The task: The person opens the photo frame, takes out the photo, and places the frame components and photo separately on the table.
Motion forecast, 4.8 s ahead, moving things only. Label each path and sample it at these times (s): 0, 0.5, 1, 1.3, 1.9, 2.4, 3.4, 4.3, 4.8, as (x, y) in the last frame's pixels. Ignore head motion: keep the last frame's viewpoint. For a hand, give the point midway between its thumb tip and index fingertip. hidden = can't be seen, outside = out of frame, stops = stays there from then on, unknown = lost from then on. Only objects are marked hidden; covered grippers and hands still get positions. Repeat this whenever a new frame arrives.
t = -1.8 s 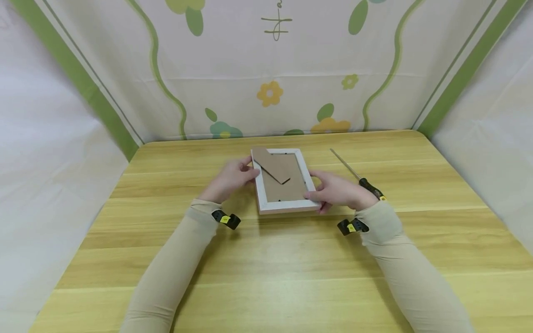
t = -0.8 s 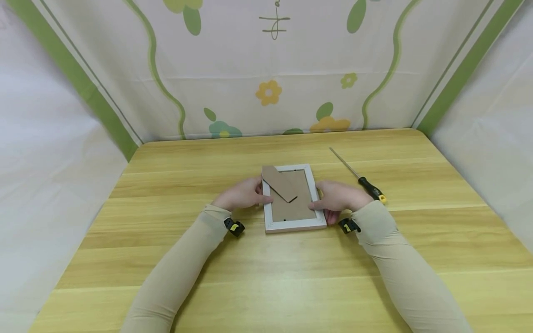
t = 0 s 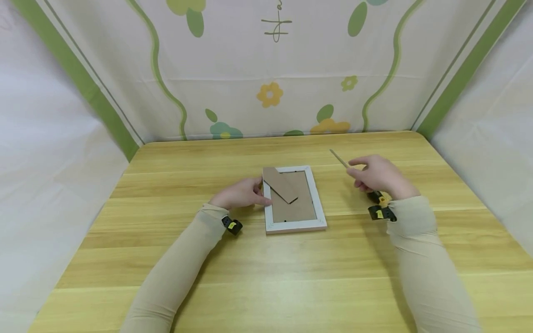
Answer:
screwdriver with black and yellow handle: (353, 173) (353, 173) (353, 173) (353, 173) (359, 182) (362, 177) (337, 208) (296, 222) (293, 223)
left hand: (272, 193) (259, 187) (265, 188) (267, 190) (272, 190) (276, 188) stops
right hand: (350, 167) (379, 166) (373, 181) (370, 187) (369, 187) (370, 182) (355, 208) (309, 221) (311, 226)

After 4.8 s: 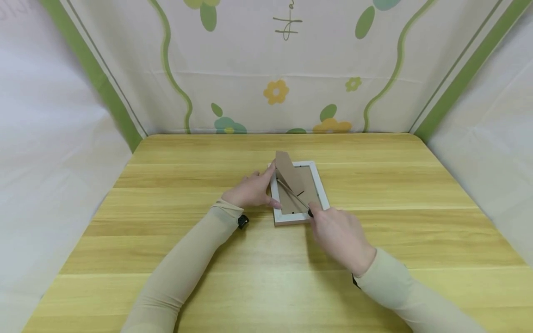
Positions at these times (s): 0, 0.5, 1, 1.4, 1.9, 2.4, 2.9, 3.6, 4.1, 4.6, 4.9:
screwdriver with black and yellow handle: (307, 209) (305, 207) (299, 202) (295, 199) (295, 200) (296, 201) (296, 200) (301, 202) (297, 198) (294, 194) (292, 194)
right hand: (315, 218) (311, 217) (308, 211) (301, 208) (301, 211) (303, 213) (301, 211) (308, 214) (307, 212) (304, 207) (301, 205)

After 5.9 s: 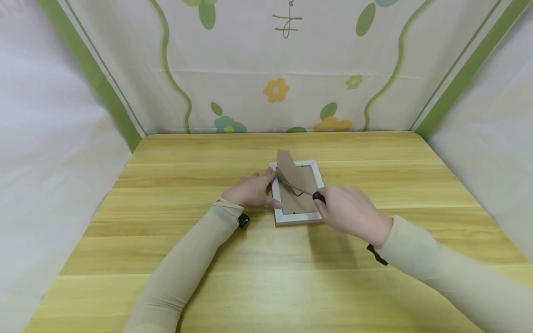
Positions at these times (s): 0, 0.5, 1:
screwdriver with black and yellow handle: (311, 194) (290, 173) (286, 155)
right hand: (325, 206) (306, 172) (286, 138)

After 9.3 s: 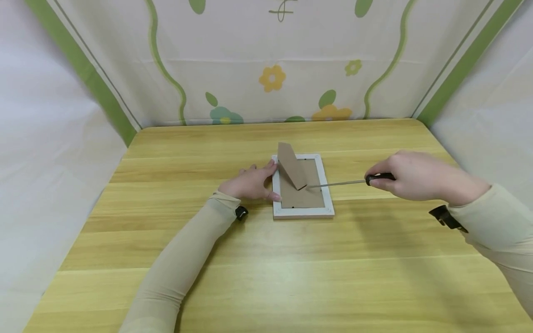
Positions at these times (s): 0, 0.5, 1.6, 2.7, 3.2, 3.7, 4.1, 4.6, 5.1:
screwdriver with black and yellow handle: (360, 181) (354, 186) (353, 190) (354, 187) (357, 179) (350, 188) (349, 192) stops
right hand: (370, 183) (365, 188) (362, 192) (363, 188) (367, 181) (360, 190) (359, 193) stops

